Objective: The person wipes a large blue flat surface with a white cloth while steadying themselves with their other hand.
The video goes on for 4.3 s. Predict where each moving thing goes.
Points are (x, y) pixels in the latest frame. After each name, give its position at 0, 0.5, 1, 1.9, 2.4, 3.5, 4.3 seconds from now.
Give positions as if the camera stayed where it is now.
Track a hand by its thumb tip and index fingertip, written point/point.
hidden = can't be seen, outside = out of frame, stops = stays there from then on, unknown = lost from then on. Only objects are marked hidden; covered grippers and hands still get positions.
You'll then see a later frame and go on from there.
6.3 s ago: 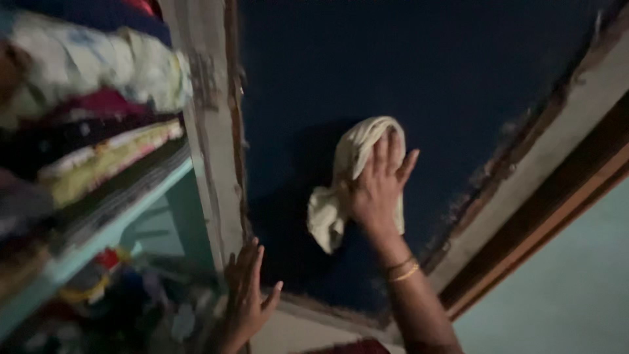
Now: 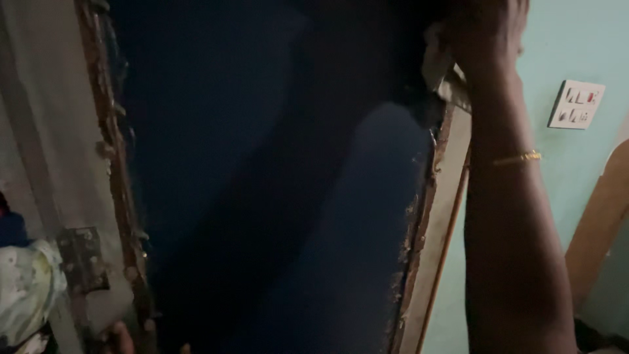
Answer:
white cloth: (442, 64) (469, 68) (457, 122) (349, 146) (256, 287) (251, 275) (253, 99)
right hand: (460, 6)/outside (483, 25)/outside (444, 153)/(458, 128) (366, 115)/(378, 102) (260, 229)/(254, 217) (200, 316)/(218, 248) (189, 15)/(217, 27)

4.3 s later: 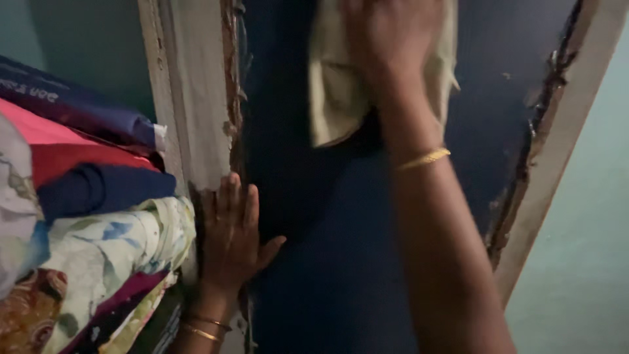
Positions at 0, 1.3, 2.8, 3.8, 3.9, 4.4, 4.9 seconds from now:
white cloth: (369, 64) (359, 106) (428, 144) (445, 218) (441, 255) (535, 156) (492, 248)
left hand: (283, 238)/(250, 187) (292, 233)/(276, 186) (325, 209)/(305, 154) (352, 159)/(349, 112) stops
right hand: outside (339, 93)/(329, 72) (401, 138)/(409, 97) (427, 215)/(443, 190) (427, 246)/(438, 224) (546, 134)/(553, 112) (507, 244)/(502, 218)

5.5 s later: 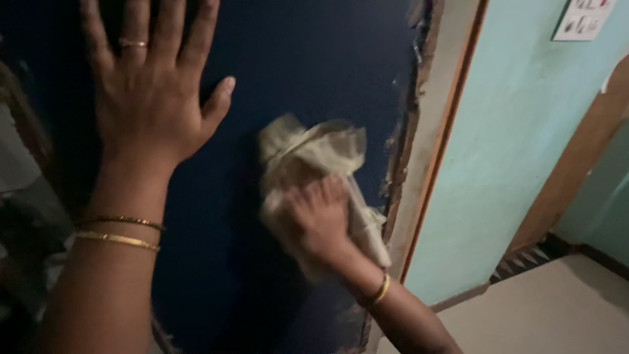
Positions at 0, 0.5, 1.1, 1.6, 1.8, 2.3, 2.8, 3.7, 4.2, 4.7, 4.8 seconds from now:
white cloth: (316, 182) (297, 159) (229, 211) (235, 198) (231, 222) (246, 227) (238, 295) (245, 278) (232, 249) (246, 215) (244, 228)
right hand: (286, 213)/(286, 183) (265, 192)/(265, 162) (146, 227)/(106, 215) (177, 231)/(143, 220) (191, 252)/(163, 244) (212, 249)/(191, 243) (195, 316)/(177, 315) (219, 296)/(197, 294) (199, 265)/(167, 256) (205, 229)/(193, 205) (207, 243)/(194, 223)

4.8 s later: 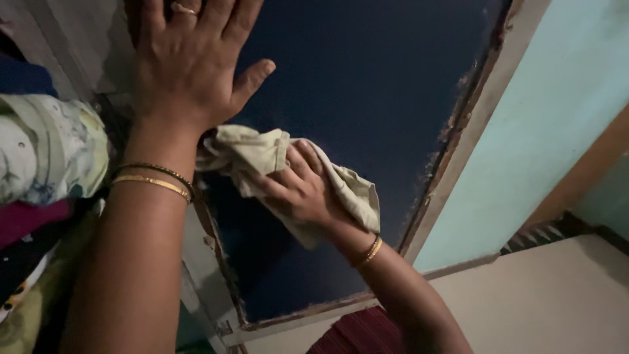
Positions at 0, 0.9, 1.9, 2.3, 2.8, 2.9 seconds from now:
white cloth: (295, 177) (372, 105) (413, 129) (453, 73) (475, 120) (469, 133)
left hand: (278, 60)/outside (261, 53)/outside (244, 61)/outside (255, 56)/outside (237, 60)/outside (237, 60)/(235, 1)
right hand: (257, 188)/(249, 165) (337, 129)/(342, 91) (388, 138)/(405, 101) (429, 66)/(464, 35) (455, 127)/(490, 94) (447, 137)/(479, 106)

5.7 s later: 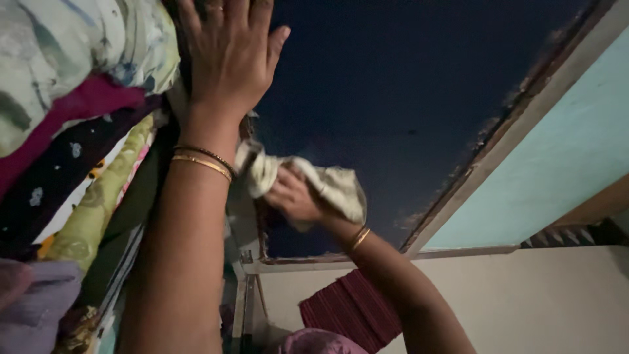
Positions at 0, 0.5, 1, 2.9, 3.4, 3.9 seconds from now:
white cloth: (307, 185) (296, 187) (297, 213) (291, 258) (309, 251) (307, 221)
left hand: (287, 28)/outside (306, 65)/(313, 8) (305, 63)/(315, 10) (284, 63)/(288, 19) (290, 60)/(296, 9) (302, 58)/(313, 2)
right hand: (281, 191)/(264, 187) (262, 198)/(248, 189) (288, 210)/(281, 208) (285, 270)/(275, 263) (301, 259)/(284, 255) (296, 236)/(288, 217)

